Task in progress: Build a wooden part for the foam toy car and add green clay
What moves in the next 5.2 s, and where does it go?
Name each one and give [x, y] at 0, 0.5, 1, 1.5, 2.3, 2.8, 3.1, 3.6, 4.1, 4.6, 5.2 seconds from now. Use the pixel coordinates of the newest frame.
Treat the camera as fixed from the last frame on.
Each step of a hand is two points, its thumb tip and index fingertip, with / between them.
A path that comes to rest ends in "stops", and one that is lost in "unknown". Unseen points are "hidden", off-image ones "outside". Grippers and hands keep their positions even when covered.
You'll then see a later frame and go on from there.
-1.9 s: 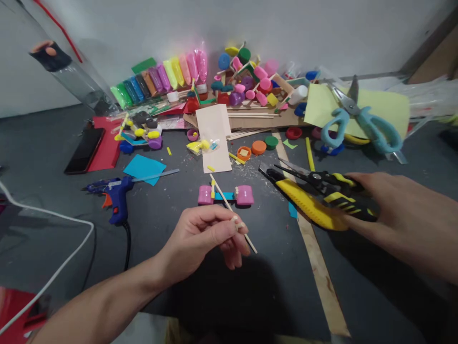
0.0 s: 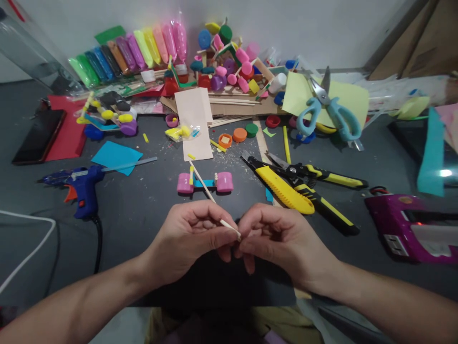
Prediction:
long wooden stick: [210, 194] [210, 194] [210, 194] [210, 194] [210, 194] [210, 194] [210, 194] [210, 194] [210, 194] [207, 193] [217, 180]
short wooden stick: [230, 227] [228, 231] [235, 225] [231, 223] [229, 229] [225, 237] [221, 249] [221, 249] [221, 249] hidden hidden
left hand: [247, 232]/[235, 233] [243, 238]/[233, 242] [250, 238]/[237, 230] [241, 224]/[232, 227] [238, 233]/[230, 235] [215, 229]/[207, 234] [219, 238]/[213, 238] [229, 230]/[227, 234] [227, 224]/[222, 227] [230, 225]/[216, 227] [232, 231]/[220, 234]
right hand: [237, 245]/[242, 241] [238, 243]/[236, 247] [236, 227]/[245, 235] [234, 229]/[241, 234] [234, 235]/[243, 245] [239, 221]/[243, 231] [237, 220]/[242, 230] [236, 225]/[240, 236] [229, 221]/[233, 226] [229, 215]/[238, 227] [216, 211]/[227, 217]

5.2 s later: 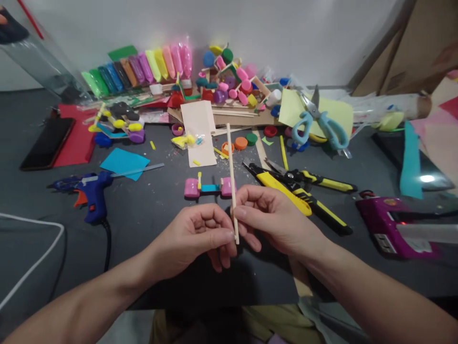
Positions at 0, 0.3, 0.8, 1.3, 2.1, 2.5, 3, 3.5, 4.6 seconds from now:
long wooden stick: [233, 183] [228, 180] [228, 187] [228, 181] [237, 174] [247, 172] [247, 172] [235, 181] [241, 174]
left hand: [243, 230]/[230, 234] [241, 234]/[232, 237] [242, 238]/[232, 237] [242, 238]/[230, 229] [242, 236]/[225, 204] [238, 221]/[237, 225] [238, 224]/[241, 238] [237, 226]/[244, 244] [243, 229]/[238, 247]
right hand: [229, 211]/[237, 218] [228, 211]/[235, 219] [224, 214]/[235, 221] [225, 212]/[235, 218] [225, 228]/[233, 238] [228, 218]/[239, 224] [227, 217]/[239, 225] [226, 220]/[237, 226] [226, 216]/[235, 224]

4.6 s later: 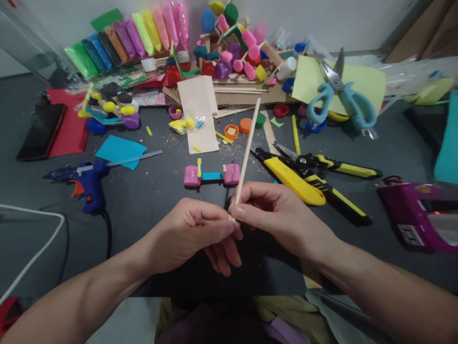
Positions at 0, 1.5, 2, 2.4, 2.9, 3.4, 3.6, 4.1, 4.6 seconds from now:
black and yellow snips: [323, 175] [349, 223] [311, 242] [302, 239] [304, 239] [302, 239] [299, 238] stops
long wooden stick: [246, 159] [246, 136] [246, 150] [241, 160] [233, 163] [235, 164] [237, 156] [242, 149] [248, 162]
left hand: [248, 221]/[242, 241] [234, 224]/[230, 247] [235, 223]/[225, 253] [231, 224]/[224, 253] [234, 218]/[222, 247] [233, 221]/[221, 245] [232, 220]/[222, 243] [229, 220]/[225, 240] [229, 218]/[230, 238]
right hand: [228, 207]/[239, 216] [363, 238]/[333, 193] [330, 263]/[292, 219] [315, 266]/[285, 216] [315, 264]/[282, 215] [314, 264]/[283, 215] [309, 261]/[281, 215] [316, 259]/[282, 207] [310, 256]/[283, 220]

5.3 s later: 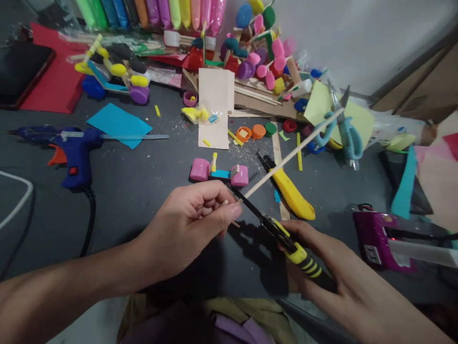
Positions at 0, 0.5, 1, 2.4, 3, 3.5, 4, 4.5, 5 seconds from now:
black and yellow snips: [285, 241] [287, 244] [286, 242] [287, 240] [289, 245] [298, 232] [321, 184] [316, 236] [313, 244]
long wooden stick: [290, 156] [303, 146] [292, 153] [294, 149] [311, 145] [307, 117] stops
tiny wooden peg: hidden hidden hidden hidden hidden [239, 198] [251, 215] [254, 220] [257, 224]
left hand: [241, 207]/[231, 226] [240, 209]/[224, 238] [239, 210]/[224, 240] [240, 207]/[230, 232] [239, 207]/[228, 234] [238, 204]/[235, 223] [257, 217]/[250, 233] [258, 216]/[255, 236] [258, 222]/[254, 243]
right hand: [291, 259]/[273, 228] [292, 261]/[274, 227] [295, 262]/[273, 225] [290, 261]/[274, 220] [290, 260]/[272, 224] [291, 247]/[281, 226] [310, 195]/[322, 181] [305, 248]/[294, 207] [303, 260]/[283, 218]

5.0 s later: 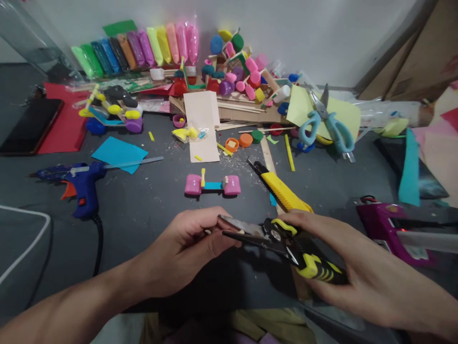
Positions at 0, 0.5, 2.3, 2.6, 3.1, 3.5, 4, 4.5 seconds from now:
black and yellow snips: [292, 247] [292, 237] [314, 187] stops
tiny wooden peg: hidden hidden hidden hidden [222, 231] [225, 235] [235, 222] [222, 213]
tiny wooden peg: [241, 232] [239, 234] [232, 219] [233, 221] [236, 221] [238, 221] [241, 221] [232, 213]
left hand: [239, 232]/[242, 251] [243, 234]/[238, 255] [235, 220]/[227, 237] [240, 222]/[229, 237] [215, 184]/[256, 206] [227, 201]/[262, 201] [244, 222]/[258, 235] [236, 216]/[233, 228]
right hand: [300, 263]/[274, 223] [294, 251]/[277, 218] [305, 178]/[311, 168] [231, 219]/[235, 231] [226, 226]/[227, 237] [231, 231]/[230, 241] [239, 218]/[240, 225] [239, 208]/[227, 215]

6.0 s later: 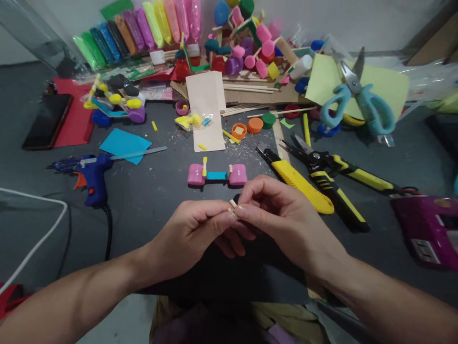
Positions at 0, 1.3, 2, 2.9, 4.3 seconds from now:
tiny wooden peg: [233, 204] [229, 199] [227, 196] hidden [238, 218]
tiny wooden peg: [231, 210] [233, 205] [230, 203] hidden [247, 217]
left hand: [242, 213]/[254, 236] [234, 205]/[239, 227] [235, 204]/[230, 229] [254, 243]/[237, 242] [237, 223]/[228, 247]
right hand: [230, 203]/[243, 211] [231, 201]/[236, 215] [235, 209]/[226, 202] [233, 230]/[233, 230] [238, 219]/[246, 230]

